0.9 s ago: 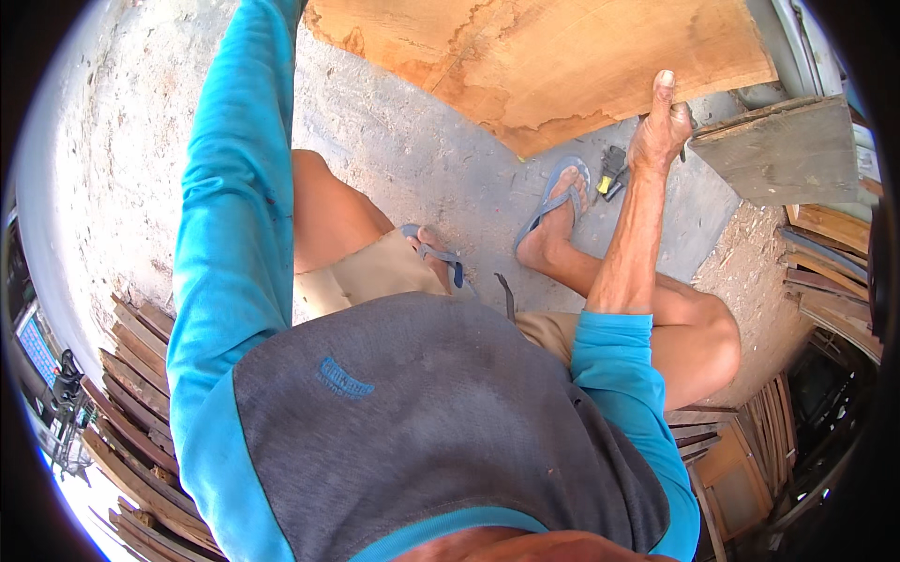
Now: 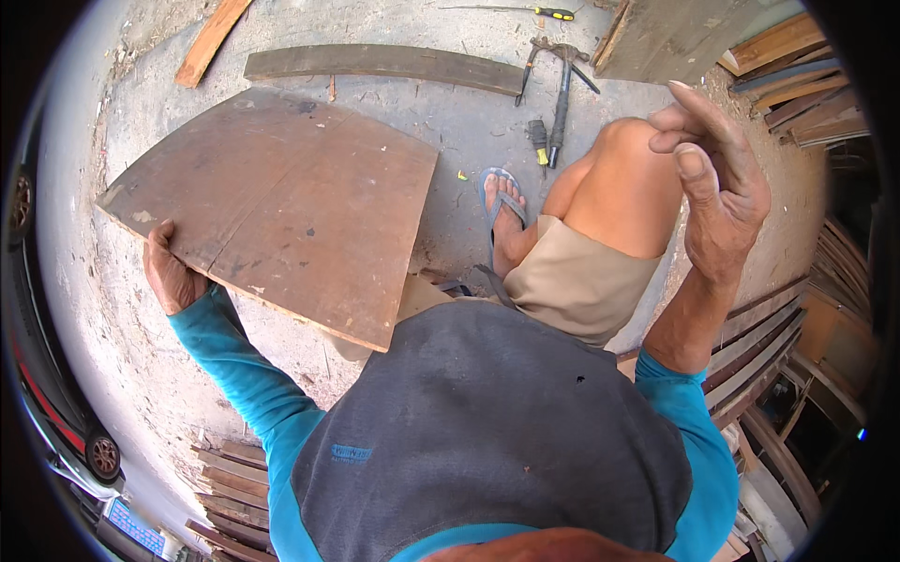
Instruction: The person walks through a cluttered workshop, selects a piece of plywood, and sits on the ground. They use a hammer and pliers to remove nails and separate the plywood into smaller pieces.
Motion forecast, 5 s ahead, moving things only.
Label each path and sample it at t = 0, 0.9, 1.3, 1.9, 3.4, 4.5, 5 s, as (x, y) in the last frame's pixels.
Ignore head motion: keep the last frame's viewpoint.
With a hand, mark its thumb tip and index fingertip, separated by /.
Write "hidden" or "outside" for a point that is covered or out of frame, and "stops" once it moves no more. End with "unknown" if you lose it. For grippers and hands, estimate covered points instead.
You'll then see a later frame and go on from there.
brown plywood panel: (288, 211) (269, 191) (283, 191) (281, 194) (285, 193) (283, 144) (290, 135)
black and orange pincer pliers: (529, 70) (580, 66) (586, 66) (736, 1) outside outside outside
left hand: (162, 226)/(168, 213) (149, 186)/(157, 188) (160, 176)/(163, 177) (168, 190)/(158, 166) (283, 258)/(213, 207) (297, 219)/(223, 148) (273, 188)/(223, 127)
right hand: (678, 146)/(679, 90) (527, 85)/(542, 86) (571, 72)/(580, 81) unknown

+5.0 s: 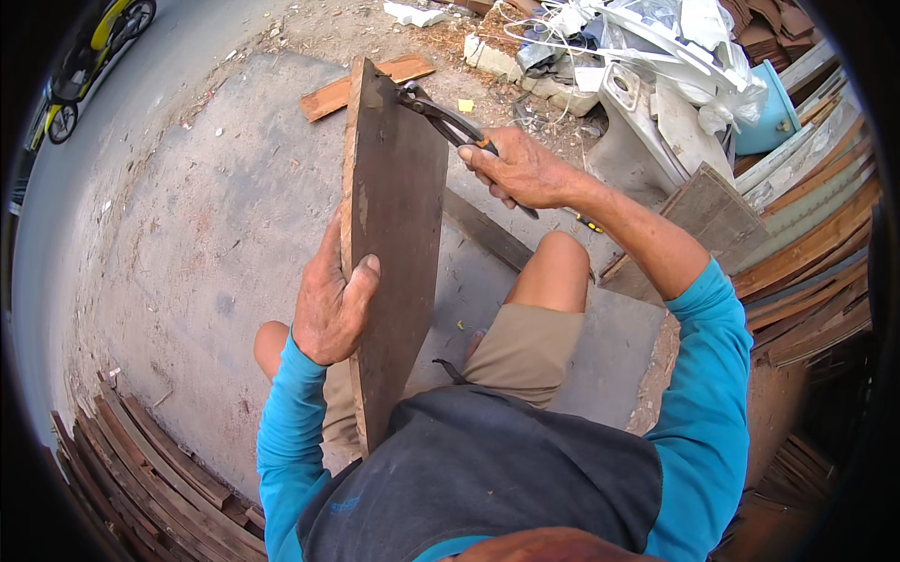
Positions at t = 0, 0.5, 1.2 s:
black and orange pincer pliers: (461, 136) (484, 237) (480, 89)
left hand: (373, 261)/(356, 202) (359, 221)/(347, 173) (390, 229)/(368, 170)
right hand: (463, 151)/(486, 175) (486, 236)/(473, 227) (501, 93)/(492, 76)

